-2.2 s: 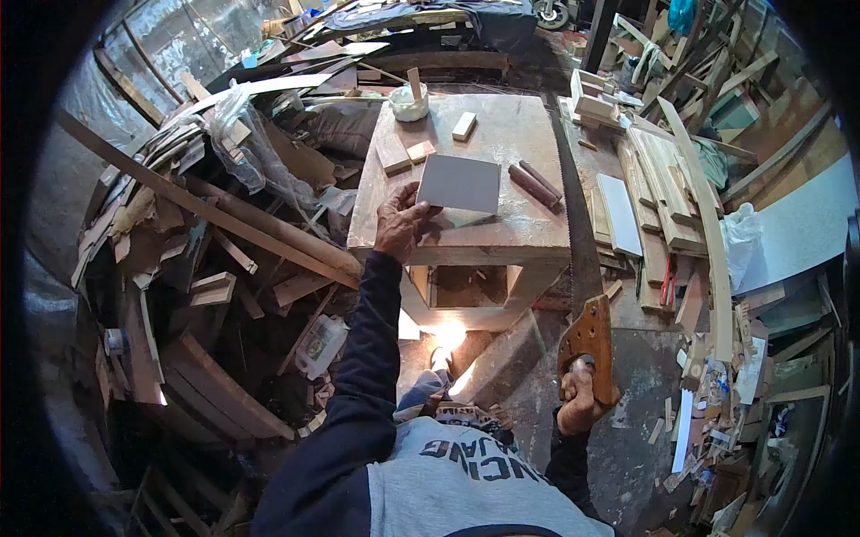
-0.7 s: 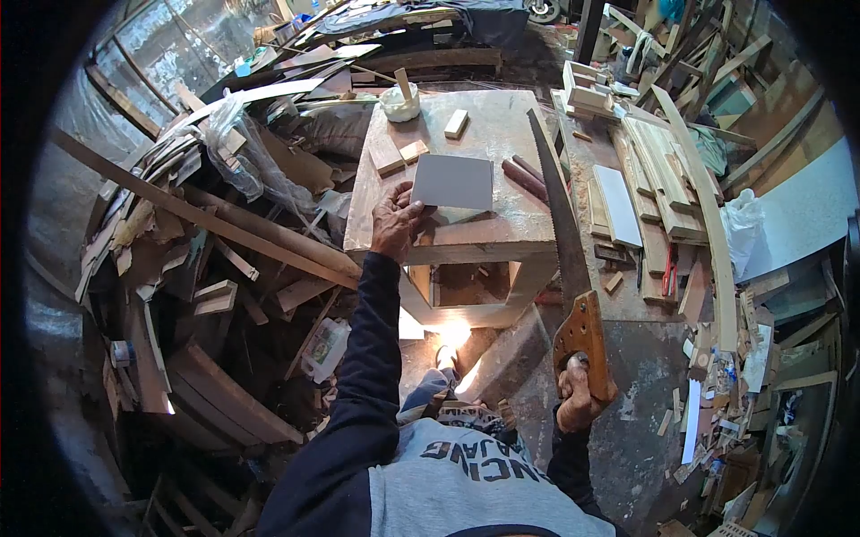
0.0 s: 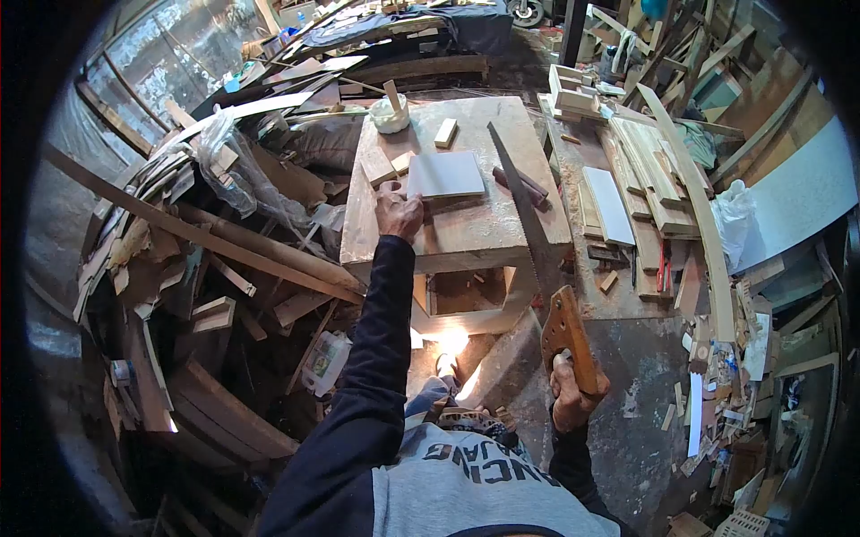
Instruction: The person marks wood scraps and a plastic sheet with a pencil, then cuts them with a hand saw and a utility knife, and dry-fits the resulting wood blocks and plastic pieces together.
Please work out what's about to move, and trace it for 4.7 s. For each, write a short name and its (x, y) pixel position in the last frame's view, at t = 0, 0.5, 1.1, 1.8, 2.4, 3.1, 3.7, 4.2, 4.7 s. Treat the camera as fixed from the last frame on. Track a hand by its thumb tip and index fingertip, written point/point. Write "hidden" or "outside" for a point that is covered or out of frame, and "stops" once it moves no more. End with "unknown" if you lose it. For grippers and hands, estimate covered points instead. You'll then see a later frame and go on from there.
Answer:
hand saw with wooden handle: (550, 273) (546, 272) (533, 271) (529, 271) (532, 280) (509, 207) (502, 204) (515, 250) (513, 246)
left hand: (417, 194)/(401, 188) (440, 176)/(416, 156) (456, 197)/(452, 157) (459, 190)/(456, 152) (471, 182)/(458, 152) (465, 154)/(461, 155) stops
right hand: (564, 361)/(565, 372) (558, 362)/(561, 360) (546, 359)/(550, 356) (547, 355)/(551, 351) (549, 365)/(558, 347) (524, 283)/(536, 249) (512, 280)/(519, 263) (529, 327)/(537, 301) (525, 325)/(534, 295)

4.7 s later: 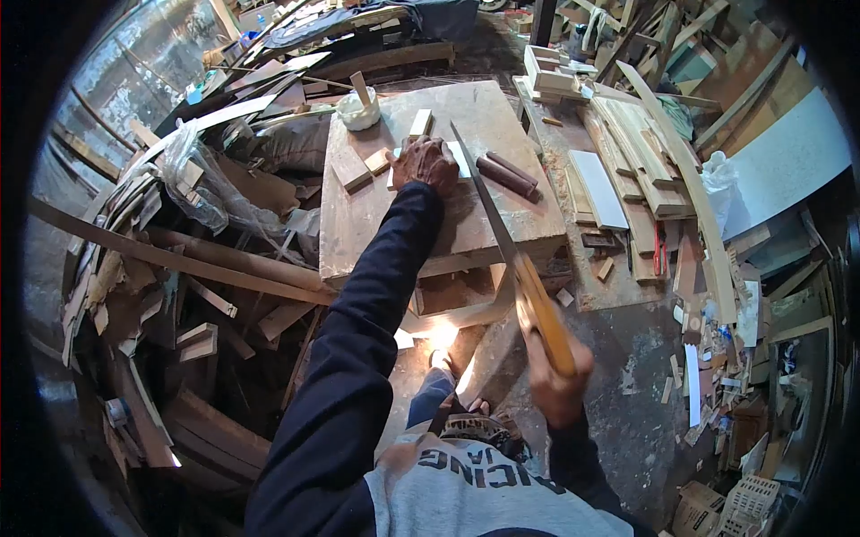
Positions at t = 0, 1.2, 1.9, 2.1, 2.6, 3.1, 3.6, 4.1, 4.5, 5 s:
hand saw with wooden handle: (512, 250) (493, 215) (508, 256) (493, 201) (519, 263) (495, 218) (482, 177) (490, 182) (482, 173) (488, 184)
right hand: (533, 334)/(540, 301) (514, 291)/(521, 258) (531, 333)/(534, 305) (514, 279)/(522, 245) (530, 329)/(538, 296) (515, 292)/(525, 257) (502, 251)/(510, 221) (507, 259)/(515, 232) (496, 247)/(502, 217) (503, 259)/(509, 232)

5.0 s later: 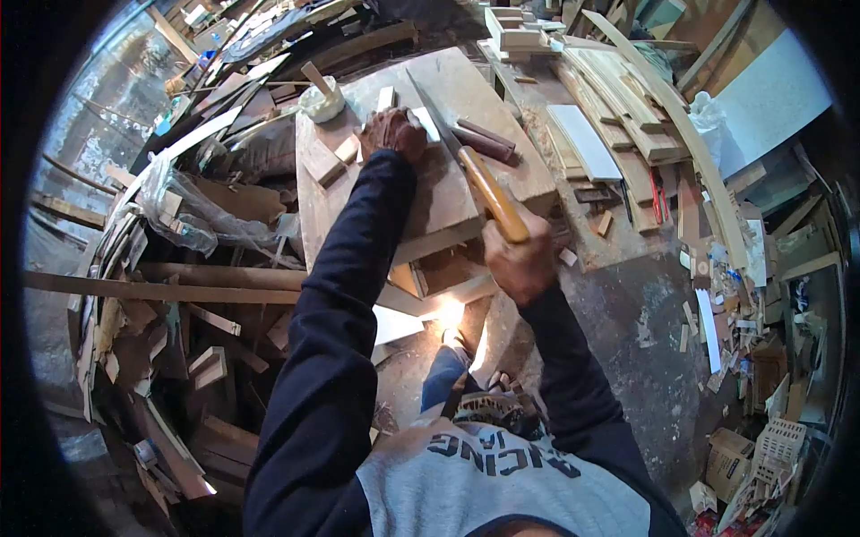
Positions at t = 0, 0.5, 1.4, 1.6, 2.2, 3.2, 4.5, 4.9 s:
hand saw with wooden handle: (461, 152) (473, 184) (476, 192) (467, 187) (460, 164) (470, 181) (549, 337) (509, 247)
white-faced rectangular board: (402, 132) (401, 132) (401, 132) (402, 132) (402, 131) (406, 149) (422, 183) (421, 183)
left hand: (410, 116)/(407, 121) (407, 114)/(402, 117) (410, 115)/(405, 117) (411, 116)/(407, 118) (412, 119)/(408, 118) (418, 135)/(410, 127) (434, 166)/(430, 167) (433, 166)/(427, 166)
right hand: (491, 229)/(493, 199) (510, 263)/(508, 235) (509, 275)/(514, 233) (492, 266)/(500, 223) (489, 244)/(496, 208) (496, 261)/(506, 213) (569, 424)/(583, 382) (540, 336)/(550, 293)

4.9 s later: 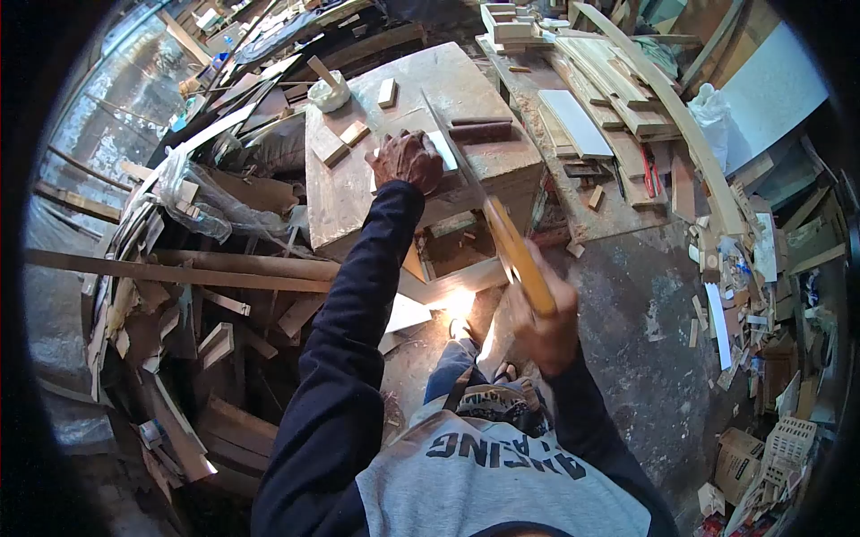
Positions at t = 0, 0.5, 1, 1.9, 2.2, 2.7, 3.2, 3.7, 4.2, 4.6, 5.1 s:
hand saw with wooden handle: (485, 200) (476, 186) (479, 192) (469, 180) (500, 237) (479, 201) (465, 181) (470, 175) (480, 188) (472, 184) (512, 212)
left hand: (425, 141)/(421, 144) (425, 143)/(422, 146) (423, 144)/(419, 144) (419, 139)/(417, 141) (422, 144)/(421, 139) (427, 149)/(420, 142) (425, 149)/(418, 142) (421, 142)/(418, 142) (424, 147)/(419, 146) (419, 136)/(416, 138) (399, 130)/(399, 116)
right hand: (519, 286)/(526, 243) (515, 264)/(517, 217) (512, 277)/(517, 229) (501, 253)/(508, 215) (534, 325)/(536, 285) (518, 280)/(516, 235) (502, 255)/(501, 211) (506, 251)/(507, 213) (515, 272)/(515, 239) (513, 263)/(514, 223) (539, 296)/(543, 274)

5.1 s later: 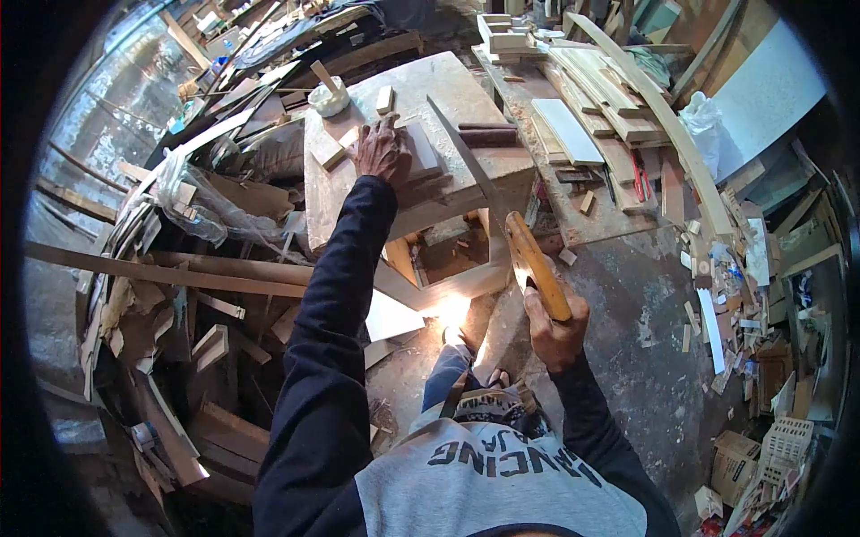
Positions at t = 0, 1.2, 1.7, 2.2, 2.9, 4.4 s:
hand saw with wooden handle: (505, 213) (407, 110) (425, 120) stops
white-faced rectangular board: (407, 153) (364, 152) (360, 157) (370, 174) (371, 159) (341, 199)
red utility knife: (640, 181) (640, 181) (640, 181) (640, 181) (640, 181) (449, 210)
left hand: (398, 135)/(398, 122) (354, 122)/(360, 130) (343, 135)/(350, 137) (355, 150)/(359, 148) (383, 175)/(357, 135) (338, 212)/(329, 191)
right hand: (532, 294)/(536, 273) (450, 140)/(462, 103) (478, 119)/(472, 102) (603, 173)/(602, 156) (598, 186)/(598, 164) (460, 233)/(462, 203)

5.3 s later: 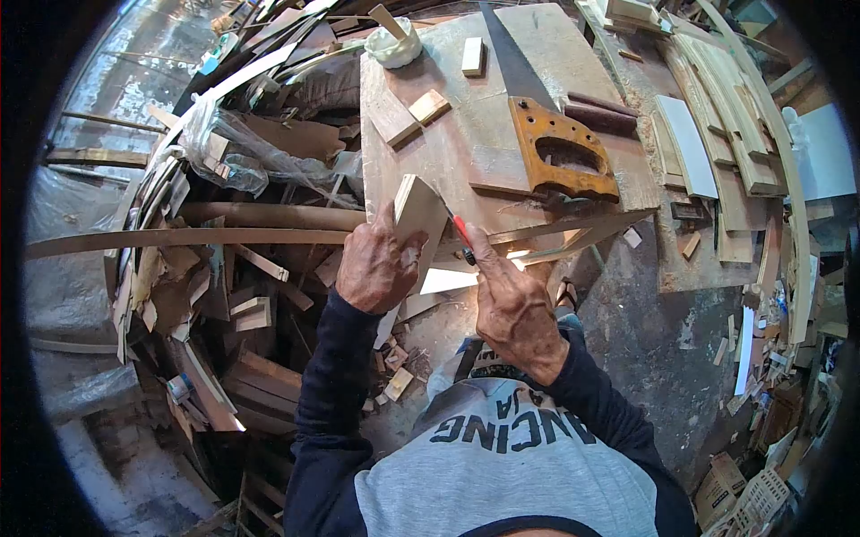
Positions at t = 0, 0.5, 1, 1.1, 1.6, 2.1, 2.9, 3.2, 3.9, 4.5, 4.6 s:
white-faced rectangular board: (418, 217) (420, 221) (410, 224) (423, 215) (443, 225) (446, 218) (422, 207) (434, 219) stops
red utility knife: (461, 232) (466, 239) (514, 241) (507, 243) (511, 247) (506, 254) (493, 249) (489, 251) (484, 251) stops
left hand: (420, 239)/(396, 217) (421, 237)/(400, 214) (406, 240)/(395, 215) (411, 248)/(411, 210) (464, 258)/(431, 185) (466, 252)/(432, 185) (426, 222)/(388, 148) (428, 238)/(419, 208) (435, 235)/(421, 216) stops
right hand: (489, 286)/(485, 218) (489, 292)/(484, 229) (508, 269)/(503, 253) (503, 269)/(497, 257) (514, 278)/(514, 261) (510, 281)/(515, 284) (494, 264)/(499, 269) (497, 264)/(498, 274) (492, 260)/(503, 276) stops

